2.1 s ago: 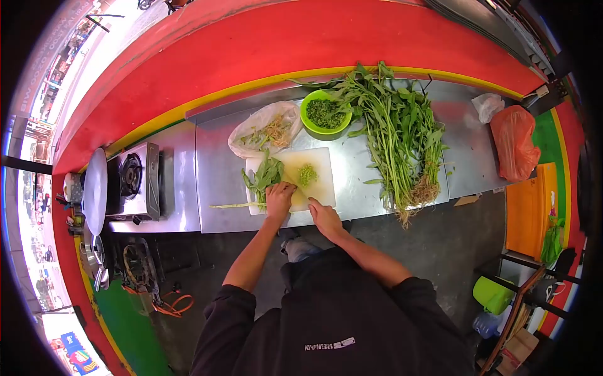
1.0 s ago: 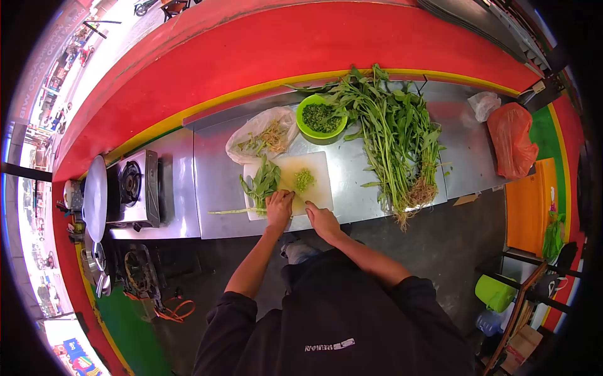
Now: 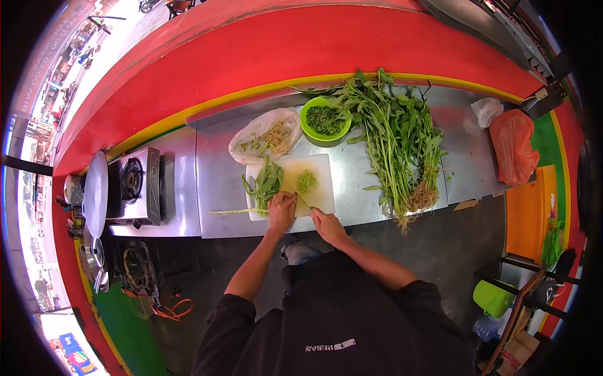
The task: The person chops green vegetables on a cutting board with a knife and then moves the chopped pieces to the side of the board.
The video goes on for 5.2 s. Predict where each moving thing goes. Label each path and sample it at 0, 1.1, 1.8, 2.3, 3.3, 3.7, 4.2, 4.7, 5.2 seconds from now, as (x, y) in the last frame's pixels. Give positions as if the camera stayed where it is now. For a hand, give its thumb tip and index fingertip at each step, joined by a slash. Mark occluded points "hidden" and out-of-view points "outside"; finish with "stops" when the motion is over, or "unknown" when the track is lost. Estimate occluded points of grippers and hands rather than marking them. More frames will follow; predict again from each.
kitchen knife: (307, 204) (303, 199) (308, 206) (309, 203) (314, 190) (307, 189) (308, 190) (311, 191) (322, 192)
left hand: (295, 199)/(296, 192) (293, 200)/(294, 192) (295, 199)/(295, 195) (299, 204)/(300, 197) (271, 199)/(268, 194) (285, 217)/(283, 208) (291, 214)/(294, 197) (295, 203)/(307, 178) (294, 192)/(293, 168)
right hand: (312, 213)/(312, 207) (309, 212)/(310, 197) (312, 211)/(320, 213) (311, 206)/(319, 210) (329, 205)/(333, 214) (322, 206)/(330, 200) (322, 206)/(331, 200) (323, 208)/(331, 202) (335, 211)/(341, 208)

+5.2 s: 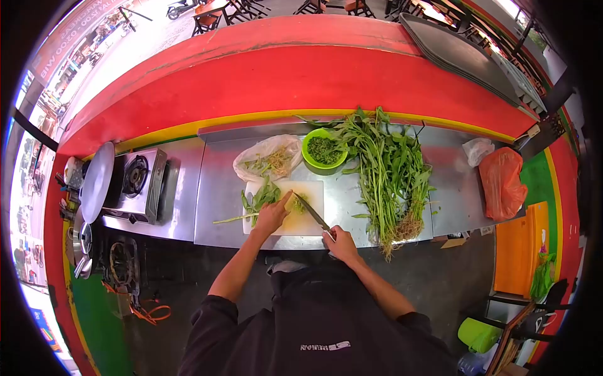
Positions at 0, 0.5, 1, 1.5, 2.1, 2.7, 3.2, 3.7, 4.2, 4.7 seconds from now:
kitchen knife: (314, 213) (311, 230) (304, 236) (304, 235) (303, 229) (301, 228) stops
long green vegetable stalk: (243, 217) (239, 222) (234, 221) stops
left hand: (289, 211)/(290, 188) (283, 223)/(286, 219) (283, 220)/(287, 215) (283, 223)/(288, 217) (283, 220)/(289, 215) stops
right hand: (324, 232)/(330, 231) (321, 244)/(322, 234) (316, 253)/(315, 245) (316, 252)/(316, 243) (315, 247)/(314, 240) (313, 245)/(312, 238) (311, 241)/(310, 234) stops

